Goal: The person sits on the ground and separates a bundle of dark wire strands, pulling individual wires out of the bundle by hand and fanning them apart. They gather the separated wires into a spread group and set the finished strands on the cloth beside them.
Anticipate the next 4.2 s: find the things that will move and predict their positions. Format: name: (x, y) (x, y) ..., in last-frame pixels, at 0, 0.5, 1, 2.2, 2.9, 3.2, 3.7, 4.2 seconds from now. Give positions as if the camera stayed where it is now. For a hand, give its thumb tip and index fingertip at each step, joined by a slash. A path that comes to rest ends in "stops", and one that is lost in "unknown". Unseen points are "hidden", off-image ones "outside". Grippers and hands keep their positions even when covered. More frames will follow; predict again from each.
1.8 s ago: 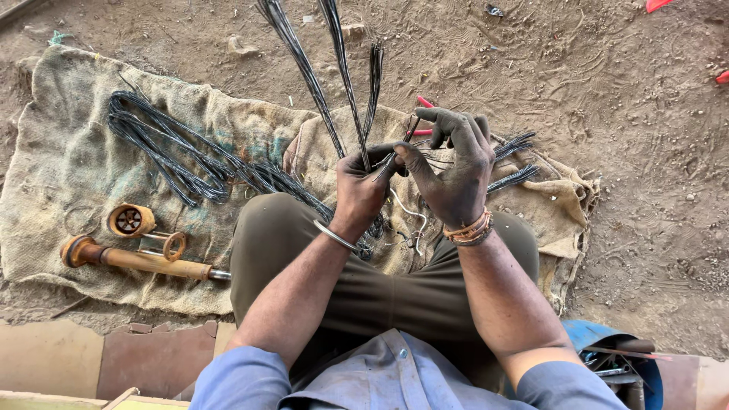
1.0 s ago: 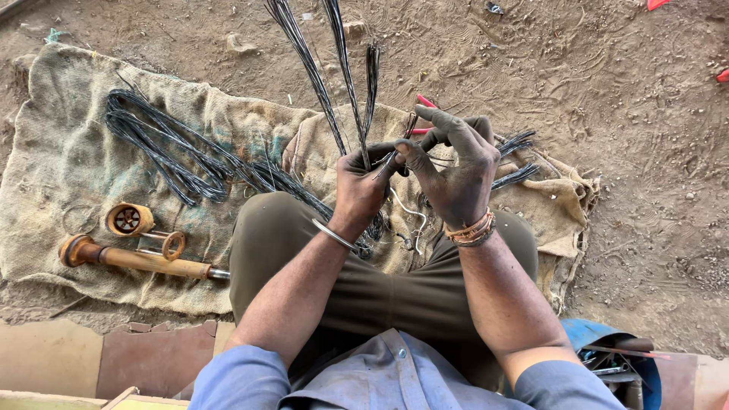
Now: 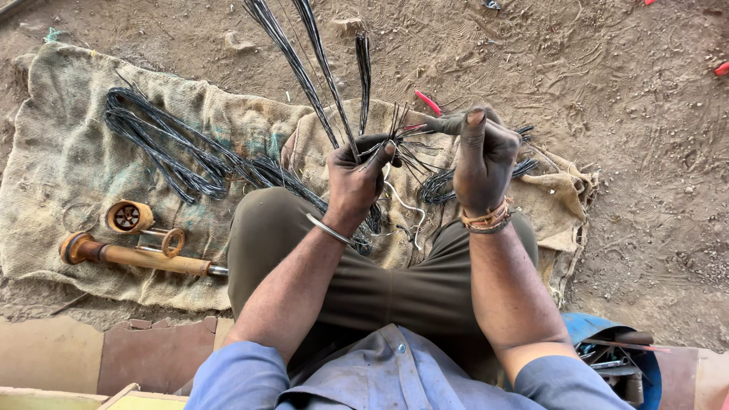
U-shaped dark wire bundle: (364, 114) (361, 111) (382, 114) (317, 100) (462, 109) (461, 153) (466, 152) (468, 152)
U-shaped dark wire bundle: (316, 85) (320, 81) (346, 84) (258, 94) (242, 112) (240, 101) (267, 104) (256, 104)
left hand: (391, 147)/(391, 138) (395, 148)/(394, 139) (414, 161)/(415, 153) (327, 115)/(328, 115) (262, 111)/(279, 112) (234, 109)/(268, 96) (255, 114)/(290, 102) (266, 117)/(299, 106)
right hand: (474, 113)/(444, 122) (468, 112)/(437, 119) (441, 120)/(441, 110) (361, 160)/(344, 143) (471, 97)/(464, 85) (470, 98)/(464, 83) (475, 95)/(467, 80) (493, 103)/(487, 85)

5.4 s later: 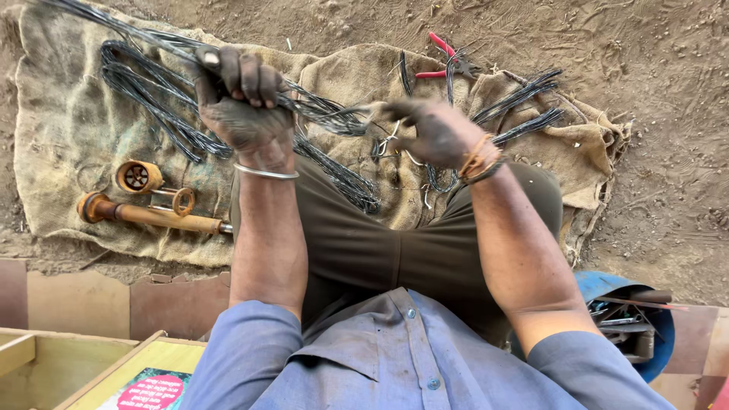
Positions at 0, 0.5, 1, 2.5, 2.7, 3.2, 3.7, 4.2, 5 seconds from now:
U-shaped dark wire bundle: (239, 77) (272, 88) (355, 64) (437, 96) (429, 87) (382, 89) (361, 91) (347, 93) (356, 78)
left hand: (181, 66)/(213, 67) (204, 48)/(237, 76) (360, 59)/(379, 74) (443, 114)/(449, 116) (428, 112)/(436, 110) (373, 84)/(379, 85) (358, 72)/(363, 73) (325, 51)/(344, 56) (357, 66)/(359, 68)
right hand: (392, 138)/(383, 118) (437, 53)/(439, 43) (405, 93)/(394, 97) (469, 63)/(471, 46) (470, 54)/(470, 43) (435, 72)/(434, 66) (436, 60)/(452, 25) (376, 108)/(376, 85) (383, 109)/(393, 48)

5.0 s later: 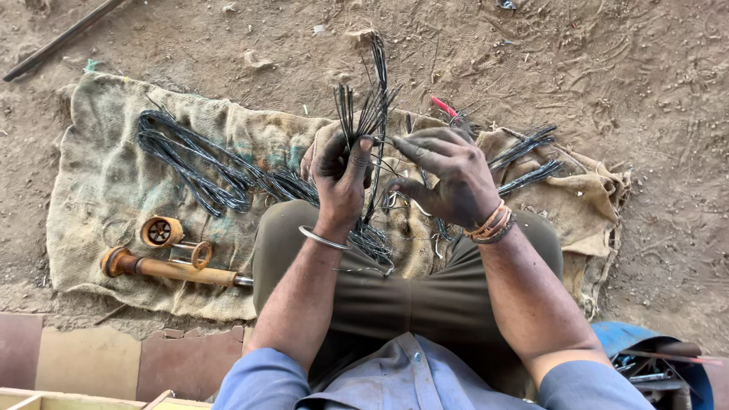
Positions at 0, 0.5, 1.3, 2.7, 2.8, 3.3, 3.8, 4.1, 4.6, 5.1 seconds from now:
U-shaped dark wire bundle: (367, 154) (387, 137) (390, 141) (392, 144) (398, 146) (390, 146) (401, 147) stops
left hand: (367, 144)/(369, 145) (388, 152)/(391, 153) (392, 156)/(396, 153) (396, 159)/(400, 159) (399, 160)/(403, 160) (392, 159)/(396, 155) (403, 161)/(407, 160) (402, 163)/(407, 162) (412, 168)/(415, 168) (410, 165)/(414, 164)
right hand: (391, 182)/(399, 131) (409, 167)/(438, 92) (433, 169)/(468, 92) (413, 164)/(450, 102) (411, 165)/(441, 102) (401, 167)/(434, 119) (418, 172)/(463, 95) (412, 171)/(441, 118) (454, 147)/(460, 116) (446, 165)/(444, 136)

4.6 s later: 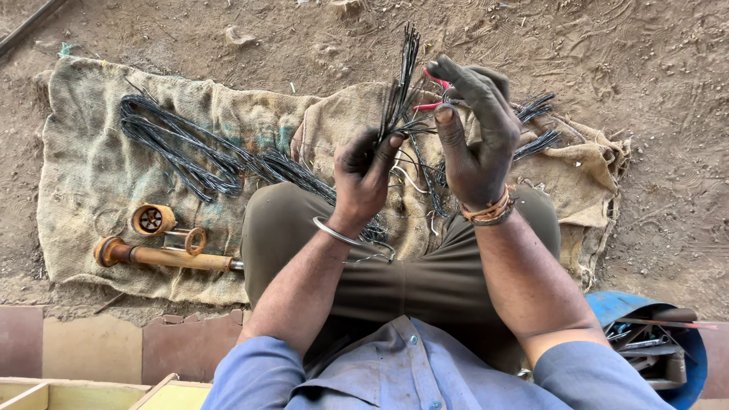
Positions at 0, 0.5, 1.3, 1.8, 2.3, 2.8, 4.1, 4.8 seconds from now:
U-shaped dark wire bundle: (391, 120) (389, 115) (393, 119) (383, 118) (399, 121) (385, 118) (405, 125) (406, 126)
left hand: (397, 138)/(401, 138) (396, 136)/(400, 135) (401, 136)/(404, 134) (391, 134)/(395, 133) (406, 139)/(411, 134) (394, 135)/(395, 123) (410, 143)/(414, 138) (421, 149)/(421, 136)
right hand: (436, 111)/(442, 76) (427, 130)/(425, 98) (440, 139)/(423, 75) (475, 105)/(427, 95) (465, 176)/(469, 66) (380, 286)/(361, 205) (500, 186)/(494, 44) (452, 176)/(461, 66)

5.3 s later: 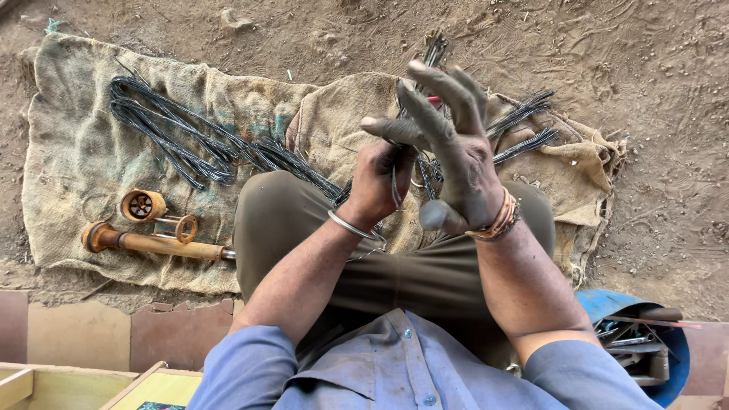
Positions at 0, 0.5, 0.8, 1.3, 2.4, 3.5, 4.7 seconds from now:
U-shaped dark wire bundle: (427, 180) (427, 180) (427, 180) (427, 180) (427, 180) (462, 144) (474, 149)
U-shaped dark wire bundle: (404, 120) (397, 121) (393, 122) (301, 134) (506, 47) hidden hidden
left hand: (419, 143)/(425, 133) (404, 132)/(410, 124) (400, 133)/(405, 126) (207, 104)/(258, 117) (282, 114)/(292, 107) (362, 118)/(368, 122) (317, 221)/(311, 216)
right hand: (453, 214)/(422, 78) (483, 178)/(501, 42) (432, 159)/(417, 68) (395, 136)/(409, 84) (483, 45)/(497, 34) (438, 182)/(472, 159) (498, 227)/(492, 204)

